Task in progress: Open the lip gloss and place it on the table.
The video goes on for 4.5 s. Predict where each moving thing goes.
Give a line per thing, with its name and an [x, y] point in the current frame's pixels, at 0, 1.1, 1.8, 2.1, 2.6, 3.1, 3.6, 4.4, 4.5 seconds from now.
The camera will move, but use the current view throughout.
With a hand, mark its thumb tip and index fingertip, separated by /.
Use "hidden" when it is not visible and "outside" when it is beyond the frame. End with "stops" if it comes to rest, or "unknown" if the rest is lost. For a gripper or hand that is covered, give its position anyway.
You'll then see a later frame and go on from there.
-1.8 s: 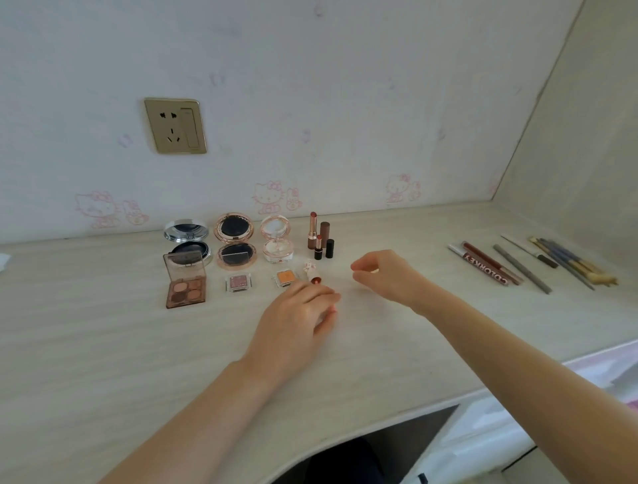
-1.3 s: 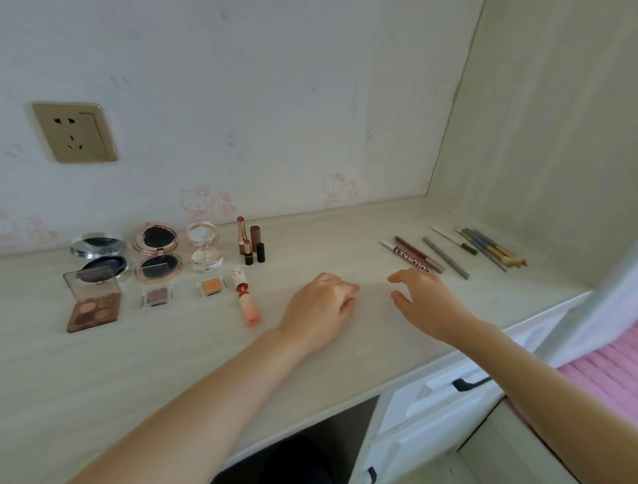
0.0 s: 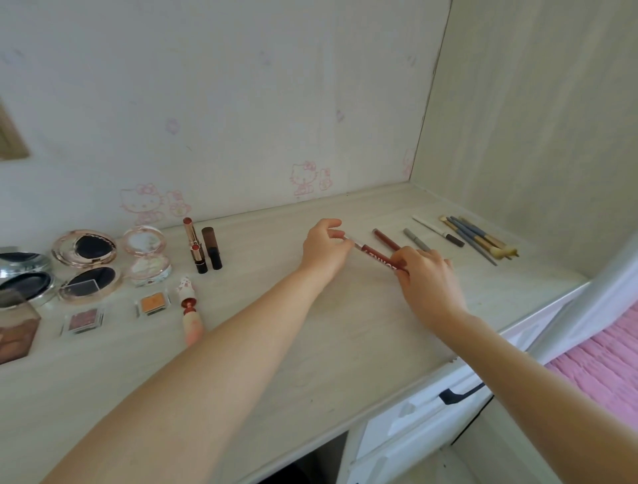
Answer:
red Colorkey lip gloss with silver cap: [375, 254] [173, 262] [44, 370] [30, 389] [23, 398] [23, 397] stops
left hand: [349, 241]/[340, 224] [190, 278]/[193, 268] [46, 381]/[65, 355] [26, 405]/[23, 384] [0, 406]/[18, 381] stops
right hand: [399, 265]/[394, 258] [192, 324]/[198, 318] [74, 342]/[84, 344] [68, 356]/[79, 367] [77, 392]/[64, 380] [84, 389]/[72, 377] [75, 391]/[58, 374] [88, 367]/[75, 371] [91, 376]/[70, 372]

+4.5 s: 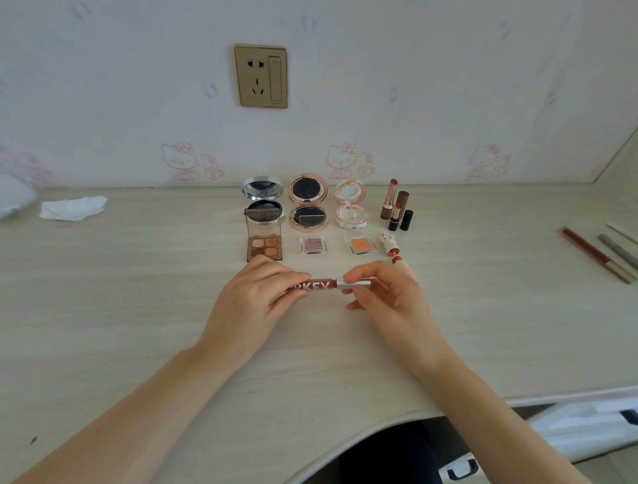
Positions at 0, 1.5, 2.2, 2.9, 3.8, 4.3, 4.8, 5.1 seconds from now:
red Colorkey lip gloss with silver cap: [322, 284] [332, 281] [405, 273] [457, 279] [423, 281] [421, 280] [419, 278] [417, 274]
left hand: [307, 288]/[306, 272] [320, 298]/[318, 278] [399, 320]/[409, 296] [476, 340]/[475, 297] [458, 320]/[446, 298] [454, 318]/[444, 297] [454, 317]/[442, 296] [451, 314]/[441, 295]
right hand: [355, 287]/[347, 279] [387, 256]/[391, 235] [444, 215]/[440, 204] [468, 213]/[460, 207] [404, 226]/[406, 228] [400, 230]/[405, 235] [402, 235]/[406, 241] [403, 236]/[405, 239]

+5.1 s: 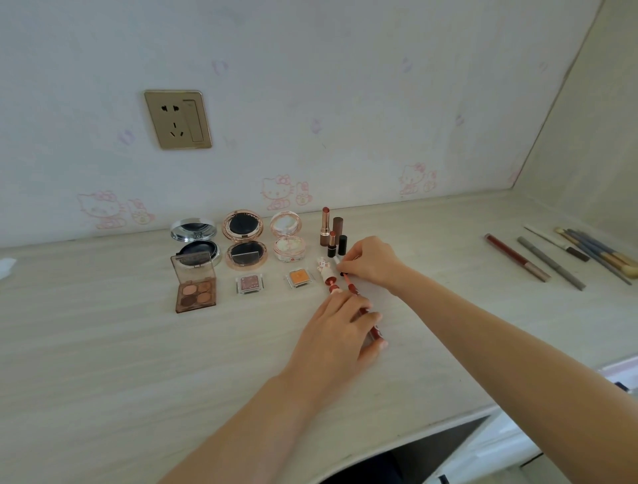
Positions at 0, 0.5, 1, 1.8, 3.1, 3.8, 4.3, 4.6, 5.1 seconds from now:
red Colorkey lip gloss with silver cap: [359, 298] [347, 288] [352, 297] stops
brown Colorkey lip gloss with rose-gold cap: [516, 257] [516, 257] [516, 257] [525, 264] [375, 278] [248, 312] [241, 324] [239, 327] [244, 330]
left hand: [386, 339]/[378, 319] [395, 337]/[388, 314] [459, 285]/[460, 276] [501, 249]/[521, 241] [349, 292]/[370, 284] [237, 329]/[236, 318] [230, 334]/[230, 321] [225, 338]/[231, 323] [231, 341]/[233, 324]
right hand: [340, 263]/[343, 265] [410, 275]/[405, 272] [514, 293]/[504, 279] [541, 270]/[541, 271] [415, 255]/[407, 252] [281, 288]/[282, 315] [280, 318]/[270, 329] [275, 327]/[265, 317] [280, 330]/[273, 328]

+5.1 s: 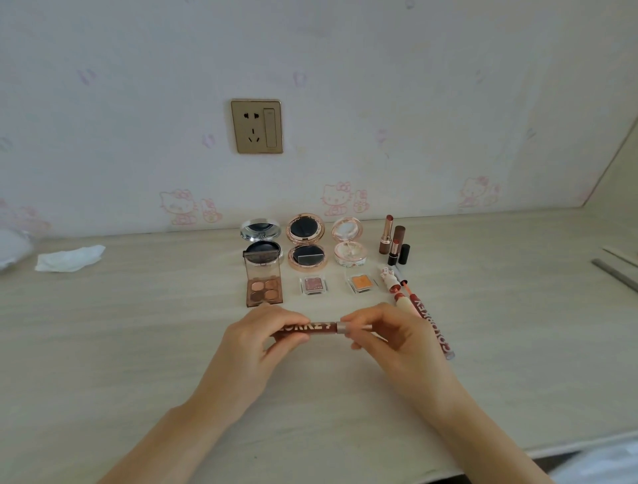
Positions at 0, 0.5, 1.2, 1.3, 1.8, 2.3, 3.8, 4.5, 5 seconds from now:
brown Colorkey lip gloss with rose-gold cap: [321, 328] [322, 328] [321, 329] [321, 328] [321, 325] [325, 316] [479, 303] [439, 306] [430, 302]
left hand: [312, 337]/[313, 320] [312, 338]/[312, 323] [310, 339]/[311, 322] [310, 338]/[310, 321] [305, 337]/[307, 321] [298, 336]/[309, 315] [508, 371]/[507, 358] [489, 359]/[484, 357] [481, 355]/[480, 355]
right hand: [354, 332]/[349, 329] [352, 337]/[350, 326] [353, 332]/[347, 326] [350, 340]/[347, 321] [356, 333]/[351, 327] [379, 308]/[381, 287] [473, 239]/[469, 239] [418, 266]/[420, 264] [407, 268]/[409, 262]

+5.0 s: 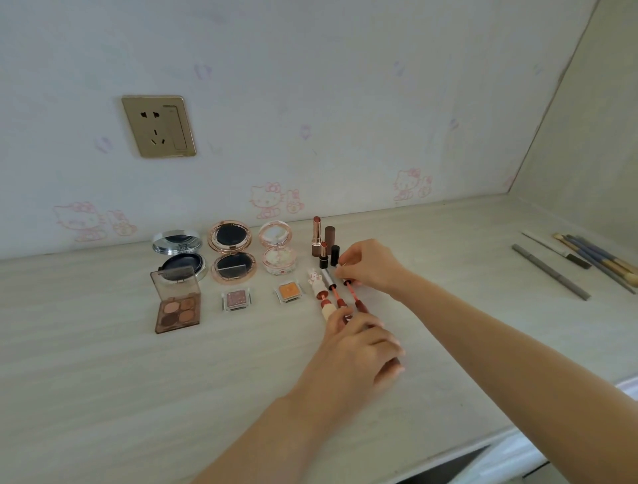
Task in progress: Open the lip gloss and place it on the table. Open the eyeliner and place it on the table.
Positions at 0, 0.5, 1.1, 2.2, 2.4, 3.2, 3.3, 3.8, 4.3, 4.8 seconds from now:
brown Colorkey lip gloss with rose-gold cap: [360, 304] [360, 304] [361, 304] [373, 325] stops
gray eyeliner pencil: [550, 271] [550, 271] [550, 271] [550, 271] [549, 273] [498, 279] [484, 280] [367, 290] [269, 302] [236, 304]
left hand: [400, 359]/[401, 358] [400, 359]/[400, 356] [418, 363]/[415, 341] [513, 258]/[539, 239] [513, 251]/[536, 242] [471, 266]/[473, 266] [454, 268]/[457, 268] [328, 280]/[333, 275] [244, 282]/[256, 273] [239, 309]/[244, 291]
right hand: [337, 271]/[340, 263] [337, 270]/[340, 264] [402, 266]/[398, 260] [575, 282]/[575, 273] [574, 279]/[570, 279] [548, 298]/[544, 292] [537, 300]/[530, 294] [422, 318]/[413, 310] [307, 347]/[298, 339] [271, 331]/[269, 320]

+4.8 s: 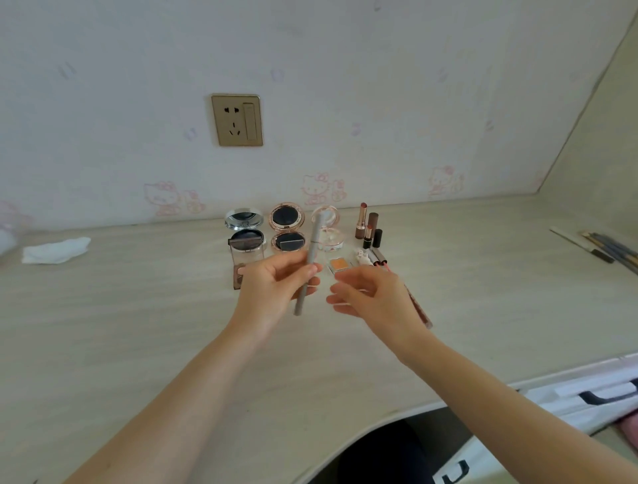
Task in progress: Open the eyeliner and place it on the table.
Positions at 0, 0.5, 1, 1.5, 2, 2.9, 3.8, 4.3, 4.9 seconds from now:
gray eyeliner pencil: [309, 264] [306, 296] [299, 311] [303, 313] [291, 311] [319, 307] [440, 292] [436, 305] [424, 293]
gray eyeliner cap: hidden hidden hidden hidden [321, 306] [372, 281] [453, 264] [453, 275] [441, 277]
left hand: [313, 267]/[317, 254] [302, 300]/[311, 287] [300, 309]/[291, 312] [311, 312]/[287, 320] [301, 311]/[290, 313] [328, 290]/[327, 277] [452, 276]/[438, 267] [455, 287]/[437, 273] [446, 305]/[427, 294]
right hand: [337, 286]/[335, 279] [334, 289]/[331, 284] [324, 306]/[327, 308] [324, 306]/[319, 302] [332, 298]/[326, 294] [373, 287]/[368, 279] [456, 263]/[452, 260] [455, 273]/[455, 265] [450, 279]/[435, 267]

